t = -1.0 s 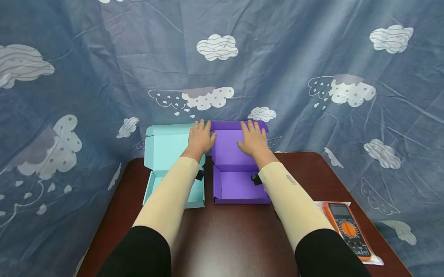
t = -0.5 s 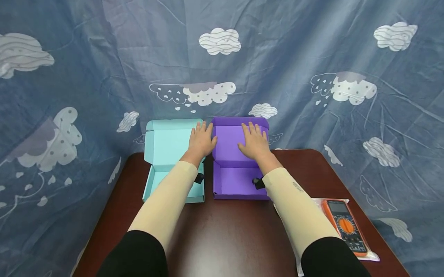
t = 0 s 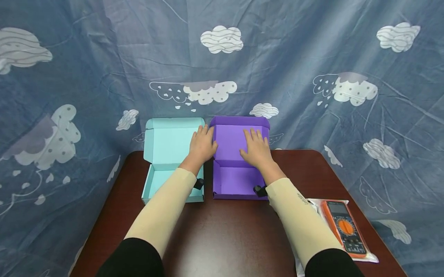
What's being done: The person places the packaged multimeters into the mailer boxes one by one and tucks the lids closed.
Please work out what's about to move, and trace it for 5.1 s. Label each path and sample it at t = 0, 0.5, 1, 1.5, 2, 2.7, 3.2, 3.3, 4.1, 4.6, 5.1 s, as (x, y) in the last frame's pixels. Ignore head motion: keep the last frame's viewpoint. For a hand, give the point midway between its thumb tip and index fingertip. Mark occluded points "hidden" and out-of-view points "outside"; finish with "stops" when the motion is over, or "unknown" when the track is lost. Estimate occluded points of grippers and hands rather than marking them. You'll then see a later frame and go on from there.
left hand: (222, 134) (223, 141) (224, 149) (223, 159) (222, 165) (221, 171) (222, 175) (222, 175) (223, 180) stops
right hand: (252, 139) (256, 150) (259, 158) (266, 170) (276, 182) (290, 199) (300, 210) (302, 212) (311, 227) stops

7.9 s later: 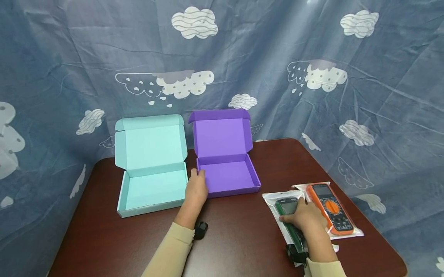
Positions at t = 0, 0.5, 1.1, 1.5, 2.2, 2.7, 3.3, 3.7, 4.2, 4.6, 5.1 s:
green multimeter in plastic pouch: (295, 222) (295, 223) (295, 223) (295, 223) (295, 221) (297, 218) (297, 215) (296, 213) (295, 209) (292, 204) (286, 199)
right hand: (301, 211) (303, 216) (303, 216) (303, 216) (302, 213) (304, 210) (303, 206) (303, 204) (300, 200) (295, 195) (287, 193)

